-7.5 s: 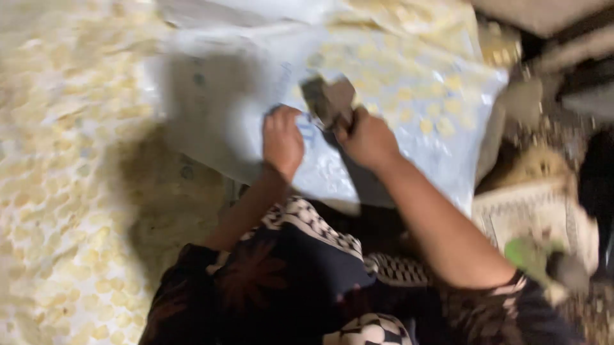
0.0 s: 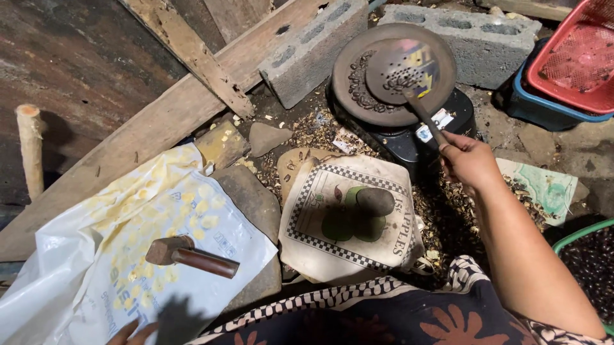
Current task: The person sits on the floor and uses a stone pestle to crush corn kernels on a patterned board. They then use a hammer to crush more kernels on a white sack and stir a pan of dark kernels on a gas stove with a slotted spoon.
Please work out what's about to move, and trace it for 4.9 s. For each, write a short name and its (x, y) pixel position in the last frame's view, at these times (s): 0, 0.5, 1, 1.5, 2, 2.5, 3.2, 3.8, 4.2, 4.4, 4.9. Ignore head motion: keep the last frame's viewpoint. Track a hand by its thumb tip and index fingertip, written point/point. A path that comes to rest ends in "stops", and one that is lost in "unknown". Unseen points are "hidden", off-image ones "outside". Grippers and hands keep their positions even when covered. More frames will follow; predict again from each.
slotted spoon with wooden handle: (412, 94) (403, 92) (394, 85) (382, 106) stops
round grey stone pestle: (375, 201) (375, 201) (375, 201) (368, 199) (372, 204) (364, 208) (347, 204) (353, 202) (349, 202) (347, 205) (339, 195)
left hand: (144, 344)/(157, 326) (320, 133)/(328, 133) (327, 161)/(328, 148) (341, 217)/(335, 212) (350, 221)/(344, 213) (330, 220)/(330, 210) (324, 215)/(324, 209) (332, 212)/(328, 206) (331, 214)/(326, 204) (320, 216)/(320, 209) (316, 214)/(312, 210)
right hand: (442, 147)/(437, 135) (447, 144)/(442, 132) (441, 137)/(442, 121) (365, 219)/(351, 189) (362, 217)/(364, 194) (350, 217)/(358, 200) (335, 215)/(338, 192) (341, 214)/(348, 196) (342, 216)/(344, 197) (344, 219)/(342, 199) (335, 207)/(335, 189)

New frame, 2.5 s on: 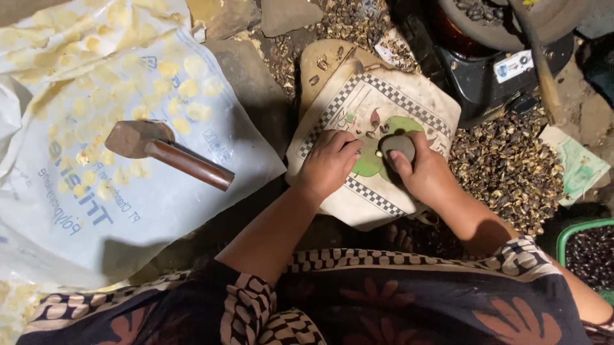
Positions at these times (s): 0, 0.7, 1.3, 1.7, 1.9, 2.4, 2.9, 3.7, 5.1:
round grey stone pestle: (397, 149) (383, 141) (389, 140) (383, 139) (380, 142) (372, 126) (356, 137) (379, 123) (392, 135)
left hand: (358, 155)/(362, 144) (352, 148)/(355, 140) (359, 146)/(358, 137) (358, 147)/(357, 134) (345, 147)/(348, 138) (344, 145)/(342, 138) (345, 147)/(340, 132) (328, 141)/(327, 138) (361, 143)/(354, 128)
right hand: (389, 160)/(401, 140) (377, 155)/(387, 126) (384, 155)/(394, 134) (381, 156)/(387, 133) (384, 161)/(386, 136) (374, 143)/(377, 119) (357, 156)/(358, 131) (376, 142)/(385, 116) (389, 155)/(398, 128)

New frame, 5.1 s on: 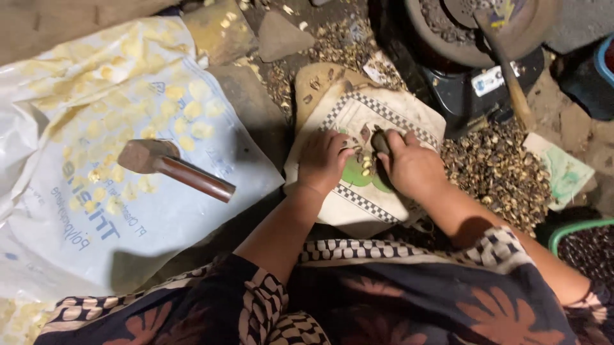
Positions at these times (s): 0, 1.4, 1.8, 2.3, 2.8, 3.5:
slotted spoon with wooden handle: (488, 34) hidden (509, 32) stops
round grey stone pestle: (382, 143) (406, 141) stops
pale shelled kernel: (366, 172) (366, 172) (364, 168) (354, 138) (352, 141) (348, 142)
pale shelled kernel: (367, 164) (367, 164) (373, 158) (381, 150) hidden hidden
left hand: (354, 152)/(347, 138) (347, 154)/(354, 154) (362, 170)/(359, 165) (350, 139)/(361, 134) (348, 139)/(360, 132) (345, 143)/(349, 147)

